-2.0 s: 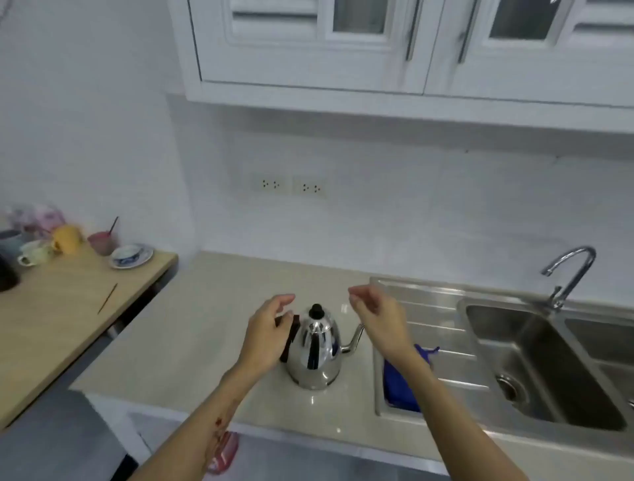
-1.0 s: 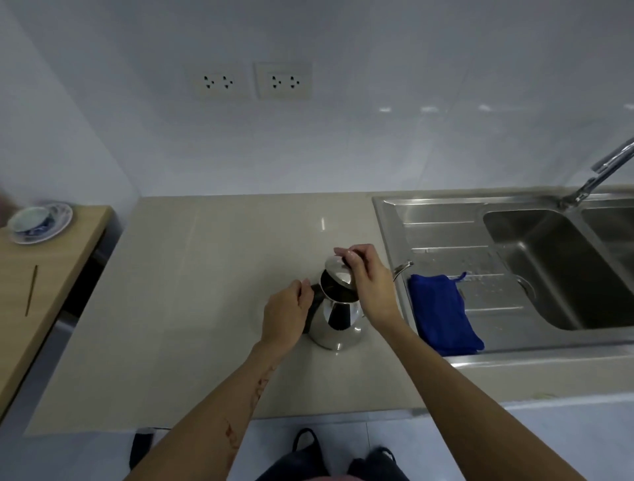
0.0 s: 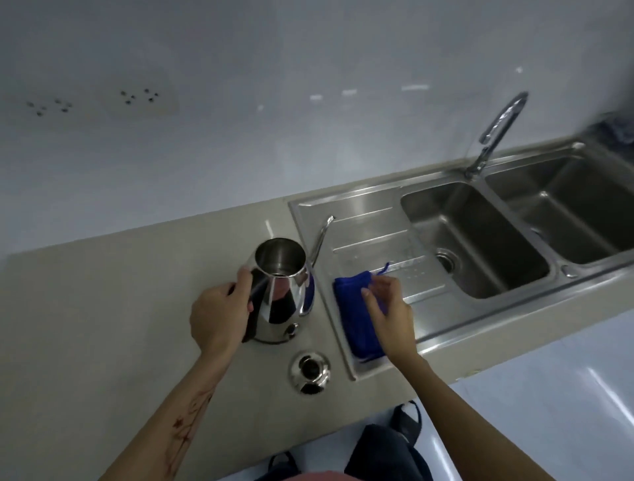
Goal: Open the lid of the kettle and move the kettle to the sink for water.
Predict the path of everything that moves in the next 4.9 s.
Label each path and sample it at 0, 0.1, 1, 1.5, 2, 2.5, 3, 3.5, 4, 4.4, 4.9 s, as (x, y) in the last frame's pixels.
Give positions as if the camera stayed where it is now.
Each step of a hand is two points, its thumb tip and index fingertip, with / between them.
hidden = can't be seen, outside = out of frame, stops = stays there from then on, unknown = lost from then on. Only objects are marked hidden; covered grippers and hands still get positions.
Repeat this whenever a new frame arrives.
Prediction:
steel gooseneck kettle: (281, 296) (314, 272) (473, 193) (468, 187) (465, 188) (468, 183) (467, 183) (467, 181) (463, 181) (459, 185) (476, 191)
left hand: (242, 265)/(252, 306) (279, 241)/(288, 282) (457, 159)/(467, 184) (453, 154)/(463, 177) (452, 152)/(458, 169) (453, 153)/(459, 175) (453, 153)/(456, 179) (455, 150)/(456, 175) (449, 151)/(454, 173) (446, 154)/(449, 177) (466, 155)/(472, 179)
right hand: (366, 292)/(373, 280) (397, 269)/(402, 259) (494, 171)/(489, 144) (481, 170)/(469, 143) (490, 170)/(476, 157) (494, 169)/(479, 157) (492, 169)/(478, 157) (490, 170)/(476, 157) (473, 164)/(462, 143) (470, 165)/(457, 148) (508, 169)/(504, 151)

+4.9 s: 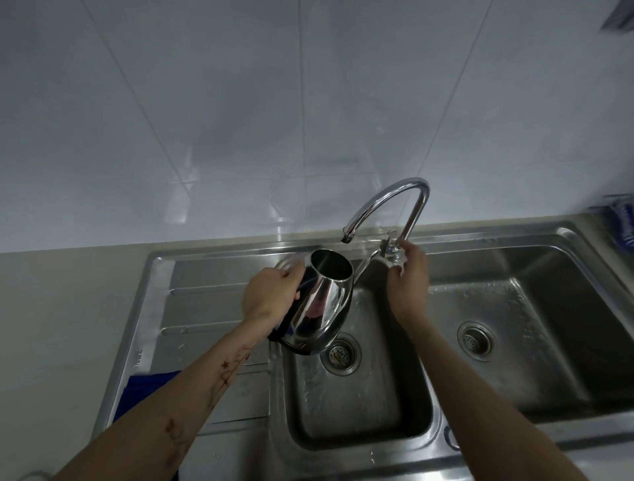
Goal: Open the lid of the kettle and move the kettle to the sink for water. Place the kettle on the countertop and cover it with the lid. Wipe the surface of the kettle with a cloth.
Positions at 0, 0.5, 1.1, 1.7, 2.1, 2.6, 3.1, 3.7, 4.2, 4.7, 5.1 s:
steel gooseneck kettle: (317, 305) (234, 359) outside outside outside outside outside outside outside outside outside
blue cloth: (144, 397) (144, 397) (144, 397) (144, 397) (144, 397) (144, 397) (144, 397) (144, 397) (144, 397) (136, 435) outside
left hand: (302, 257)/(296, 296) (186, 323)/(188, 369) outside outside outside outside outside outside outside/(20, 459) outside/(72, 450) outside
right hand: (397, 272)/(398, 245) (272, 298)/(260, 300) outside outside outside outside outside outside (83, 452)/(113, 412) (138, 448)/(149, 407) outside

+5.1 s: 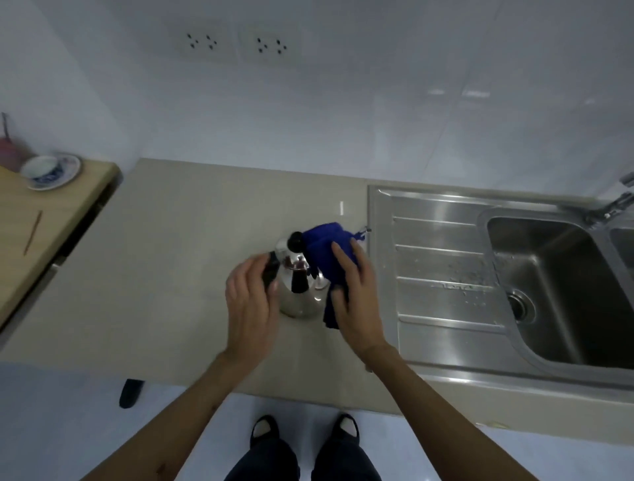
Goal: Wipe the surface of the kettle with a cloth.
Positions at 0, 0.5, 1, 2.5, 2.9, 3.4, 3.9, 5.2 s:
steel gooseneck kettle: (301, 282) (293, 272) (296, 274) (289, 272) (291, 275) (289, 280) (296, 280) (296, 280)
blue cloth: (332, 260) (303, 262) (308, 258) (298, 263) (307, 270) (310, 254) (320, 311) (325, 308)
left hand: (272, 280)/(265, 256) (264, 266)/(268, 253) (263, 267)/(268, 254) (273, 286)/(273, 270) (269, 263)/(271, 266) (291, 262)/(292, 239) stops
right hand: (339, 285)/(336, 245) (309, 282)/(312, 243) (319, 264)/(332, 228) (314, 253)/(317, 223) (317, 268)/(317, 241) (310, 271)/(315, 247) (317, 332)/(317, 319) (325, 301)/(327, 298)

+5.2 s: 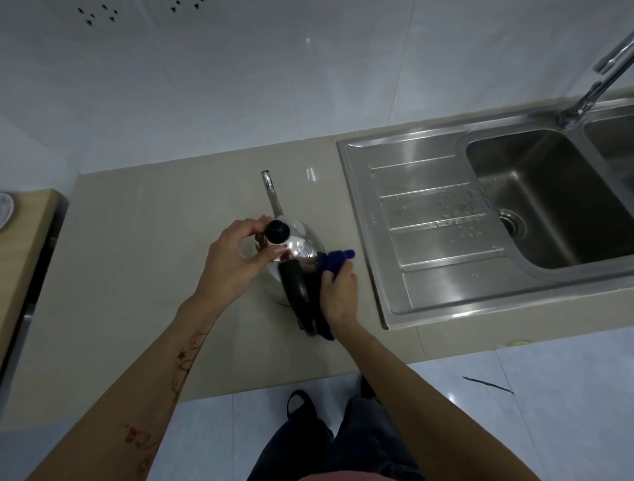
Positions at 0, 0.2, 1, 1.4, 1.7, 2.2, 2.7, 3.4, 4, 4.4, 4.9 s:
steel gooseneck kettle: (291, 262) (289, 263) (296, 258) (296, 260) (290, 277) (295, 276) (300, 275) (295, 280) (297, 288) stops
steel kettle lid with black knob: (277, 236) (279, 236) (278, 235) (277, 241) (276, 258) (283, 251) (282, 249) (283, 254) (287, 260) stops
blue cloth: (329, 283) (314, 240) (328, 272) (320, 271) (308, 257) (313, 263) (328, 279) (319, 267) (324, 283) (365, 213) (346, 237)
left hand: (282, 249)/(274, 227) (282, 249)/(276, 225) (282, 247)/(276, 227) (282, 258)/(277, 237) (280, 265)/(286, 241) (291, 265)/(290, 231) (290, 265)/(287, 230) (291, 270)/(290, 231) (292, 280)/(284, 231) (300, 279)/(298, 244) (300, 275)/(299, 242)
right hand: (326, 275)/(327, 271) (309, 249)/(318, 233) (335, 262)/(330, 261) (336, 259)/(329, 255) (307, 246)/(301, 221) (323, 246)/(313, 237) (335, 243)/(323, 252) (319, 249)/(312, 240) (318, 254)/(312, 262) (381, 252)/(342, 236) (339, 235)/(327, 219)

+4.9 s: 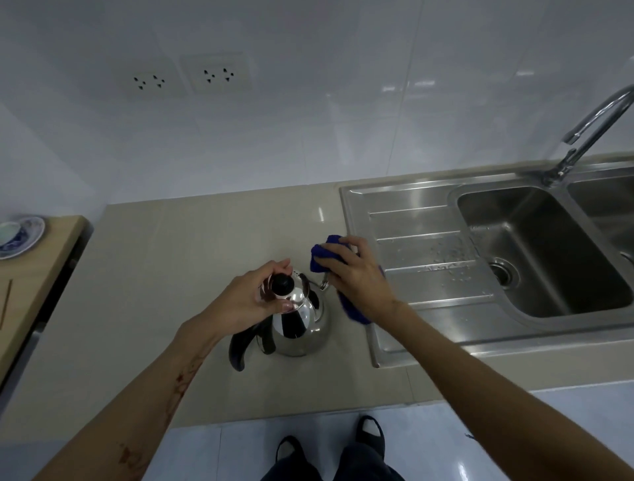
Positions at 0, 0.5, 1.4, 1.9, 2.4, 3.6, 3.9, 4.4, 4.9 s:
steel gooseneck kettle: (294, 317) (294, 316) (297, 316) (295, 315) (296, 317) (281, 313) (285, 311) (289, 306) (289, 303)
steel kettle lid with black knob: (283, 288) (284, 289) (285, 287) (284, 286) (285, 286) (270, 290) (272, 288) (275, 284) (276, 283)
blue cloth: (339, 273) (318, 311) (328, 286) (330, 329) (352, 260) (308, 299) (318, 336) (318, 318) (320, 320)
left hand: (294, 305)/(295, 274) (291, 305)/(293, 274) (292, 305)/(294, 277) (291, 304)/(295, 271) (296, 309)/(294, 268) (279, 301)/(274, 268) (277, 301)/(275, 268) (275, 298)/(285, 263) (277, 296)/(286, 261)
right hand: (332, 270)/(323, 255) (323, 293)/(317, 280) (334, 255)/(325, 254) (324, 275)/(318, 288) (354, 213)/(354, 217) (299, 299)/(301, 268) (316, 293)/(312, 303) (326, 300)/(317, 310) (330, 302)/(326, 301)

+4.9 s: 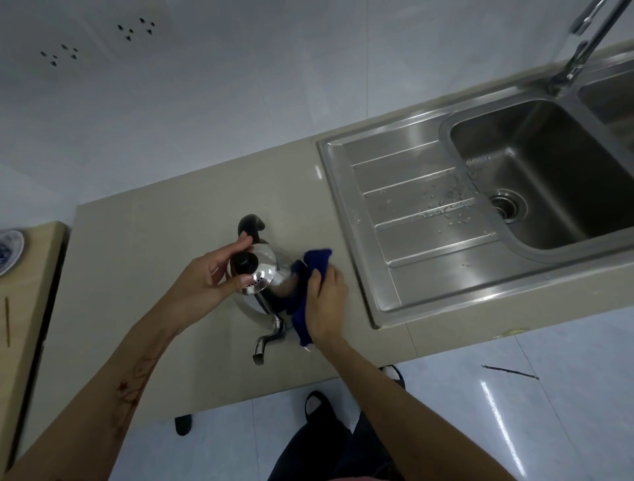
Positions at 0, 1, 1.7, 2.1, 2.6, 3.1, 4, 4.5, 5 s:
steel gooseneck kettle: (266, 285) (260, 280) (263, 290) (268, 289) (261, 293) (269, 310) (270, 313) (267, 308) (255, 299)
steel kettle lid with black knob: (248, 266) (244, 266) (248, 272) (246, 273) (247, 274) (247, 285) (247, 287) (244, 281) (242, 281)
blue cloth: (309, 293) (299, 287) (284, 293) (307, 306) (280, 297) (290, 256) (321, 282) (340, 289) (403, 276)
left hand: (250, 279)/(255, 240) (246, 277)/(246, 245) (258, 281)/(254, 244) (255, 282)/(253, 246) (255, 283)/(249, 246) (248, 300)/(250, 264) (249, 298)/(248, 262) (247, 294)/(253, 255) (326, 308)/(333, 293)
right hand: (316, 273)/(314, 271) (306, 262)/(295, 247) (286, 279)/(279, 258) (309, 262)/(299, 266) (285, 279)/(279, 257) (287, 264)/(275, 249) (328, 243)/(314, 252) (316, 243)/(318, 264) (390, 240)/(392, 247)

